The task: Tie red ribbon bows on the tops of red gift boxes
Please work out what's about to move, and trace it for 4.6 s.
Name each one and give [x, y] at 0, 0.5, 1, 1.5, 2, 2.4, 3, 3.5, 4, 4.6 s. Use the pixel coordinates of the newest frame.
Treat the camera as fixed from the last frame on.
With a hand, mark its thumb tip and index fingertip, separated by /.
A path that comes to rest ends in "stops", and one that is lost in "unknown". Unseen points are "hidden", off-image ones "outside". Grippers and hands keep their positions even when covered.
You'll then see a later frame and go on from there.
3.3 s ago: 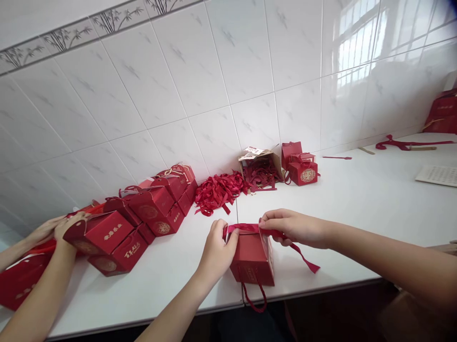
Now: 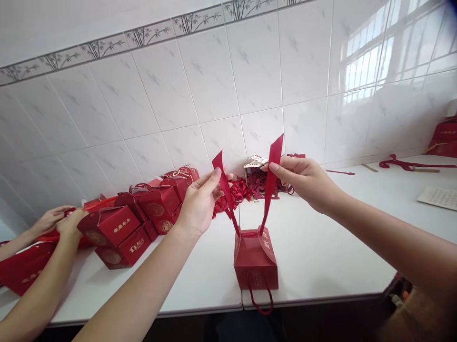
red gift box with cord handle: [256, 260] [256, 260] [256, 260] [256, 260] [254, 259] [258, 259] [259, 258] [258, 256] [257, 256] [260, 251]
red satin ribbon: [263, 219] [254, 206] [246, 212] [237, 220] [248, 230] [254, 240] [255, 237] [256, 238] [255, 238] [255, 231]
left hand: [222, 168]/[226, 169] [238, 185]/[229, 185] [240, 212]/[238, 201] [231, 197]/[236, 202] [203, 221]/[208, 213] [208, 245]/[211, 242] [248, 241]/[241, 227] [249, 239]/[237, 233] [238, 234]/[232, 241] [248, 233]/[255, 235]
right hand: [270, 166]/[264, 176] [261, 185]/[259, 188] [253, 205]/[247, 215] [266, 214]/[246, 214] [313, 214]/[324, 223] [314, 228]/[304, 224] [265, 253]/[259, 241] [264, 245]/[264, 220] [275, 245]/[280, 231] [266, 225]/[267, 234]

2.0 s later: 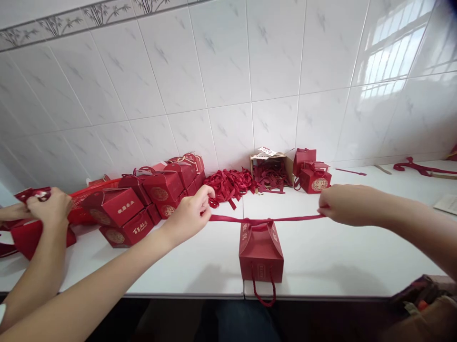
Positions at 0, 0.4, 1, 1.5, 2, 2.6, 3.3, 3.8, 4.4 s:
red gift box with cord handle: [261, 252] [262, 251] [265, 250] [263, 248] [263, 248] [269, 244] [277, 258] [280, 266] [274, 259]
red satin ribbon: [258, 222] [261, 232] [266, 229] [268, 231] [267, 231] [268, 223] [280, 232] [278, 237] [269, 238]
left hand: [209, 209]/[215, 201] [211, 233]/[215, 230] [254, 233]/[247, 218] [255, 231]/[243, 223] [244, 224]/[237, 231] [256, 225]/[263, 227] [264, 240]/[279, 238] [263, 239]/[267, 245] [247, 229]/[242, 241]
right hand: [327, 211]/[339, 222] [325, 226]/[313, 220] [272, 246]/[266, 233] [272, 238]/[272, 213] [283, 239]/[288, 225] [276, 218]/[276, 227] [281, 243]/[281, 242] [281, 247]/[279, 246] [285, 241]/[291, 245]

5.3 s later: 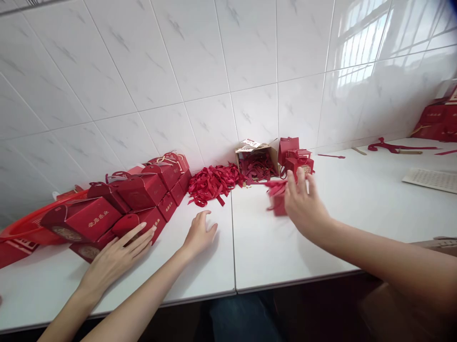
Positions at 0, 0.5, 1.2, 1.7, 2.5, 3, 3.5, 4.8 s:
red gift box with cord handle: [281, 199] [307, 178] stops
red satin ribbon: [276, 187] [305, 167] stops
shiny red gift box: [139, 227] [139, 227] [139, 227] [123, 244] [251, 232] [255, 226] [249, 243] [252, 246]
red satin ribbon: hidden [222, 200] [260, 243] [262, 239] [281, 234] [282, 228] [280, 227] [280, 232]
left hand: [218, 222]/[216, 215] [227, 212]/[232, 209] [220, 223]/[217, 219] [137, 214]/[117, 215] [224, 242]/[218, 205] [258, 230]/[241, 201] [231, 247]/[246, 213] [249, 221]/[252, 226]
right hand: [287, 213]/[270, 201] [286, 258]/[274, 236] [259, 231]/[262, 240] [262, 228]/[268, 234] [261, 211]/[267, 218] [263, 208]/[268, 214] [266, 213]/[274, 221] [266, 223]/[269, 228]

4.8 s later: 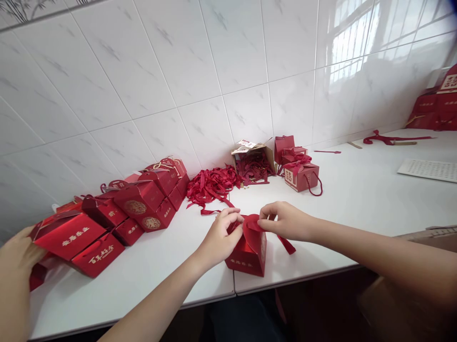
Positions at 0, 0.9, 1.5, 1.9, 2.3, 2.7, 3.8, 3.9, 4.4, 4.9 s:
shiny red gift box: [247, 247] [258, 249] [268, 257] [268, 258] [267, 256] [255, 248] [243, 245] stops
red satin ribbon: [275, 232] [276, 220] [255, 235] [247, 237] [250, 231] [254, 225] [239, 221] [239, 219] [242, 215] [240, 213]
left hand: [244, 222]/[248, 227] [239, 222]/[238, 217] [250, 235]/[246, 230] [246, 226]/[246, 230] [231, 233]/[228, 240] [241, 220]/[240, 219] unknown
right hand: [261, 223]/[264, 228] [257, 195]/[267, 206] [253, 224]/[260, 235] [250, 227]/[255, 239] [250, 220]/[264, 221] [268, 254]/[283, 236] [259, 204]/[258, 213] [261, 193]/[257, 204] [261, 167]/[262, 174] [246, 169]/[246, 175]

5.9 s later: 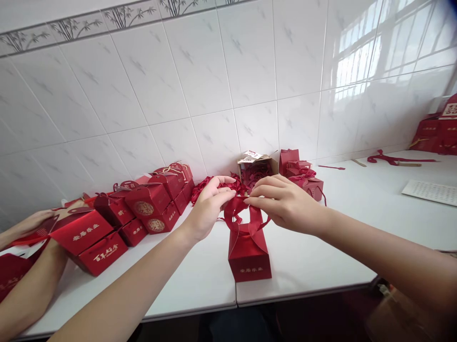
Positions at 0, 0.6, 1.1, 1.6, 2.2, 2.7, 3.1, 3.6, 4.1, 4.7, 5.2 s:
shiny red gift box: [249, 253] [250, 252] [249, 252] [252, 257] [260, 250] [268, 271] [265, 269] [261, 264] [264, 269] [359, 188] [380, 191]
red satin ribbon: [243, 209] [249, 235] [248, 238] [247, 240] [256, 232] [261, 240] [255, 243] [254, 244] [255, 249] [348, 167] [382, 176]
bunch of red and gold cardboard scraps: hidden hidden hidden hidden [322, 217] [322, 217] [322, 217] [322, 217] [322, 217] [322, 217] [311, 222]
left hand: [237, 189]/[237, 181] [189, 234]/[198, 225] [236, 233]/[228, 239] [233, 260]/[229, 268] [245, 236]/[257, 232] [251, 244]/[262, 251] [241, 242]/[246, 248] [246, 235]/[243, 253] [245, 242]/[240, 244] [236, 241]/[234, 232] [323, 253]/[303, 216]
right hand: [259, 202]/[243, 207] [295, 222]/[313, 218] [257, 241]/[259, 226] [272, 233]/[281, 241] [253, 236]/[256, 239] [268, 251]/[269, 248] [274, 249]/[275, 249] [273, 242]/[278, 243] [277, 282]/[249, 234] [340, 171]/[347, 158] [331, 227]/[329, 226]

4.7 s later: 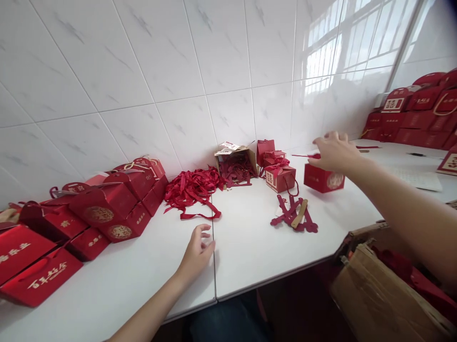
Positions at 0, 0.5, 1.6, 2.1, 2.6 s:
shiny red gift box: [324, 175] [340, 176] stops
red satin ribbon: [316, 156] [342, 163] stops
bunch of red and gold cardboard scraps: [295, 215] [283, 211] [249, 187] stops
red gift box with gold emblem: [104, 206] [104, 206] [106, 201] [96, 256] [104, 254]
left hand: [214, 238]/[211, 229] [296, 238]/[278, 205] [123, 183]/[94, 167] [124, 183]/[105, 181] [99, 261]/[108, 234]
right hand: [309, 159]/[315, 147] [302, 213]/[301, 211] [301, 210]/[301, 209] [301, 211]/[301, 213] [299, 212]/[300, 215]

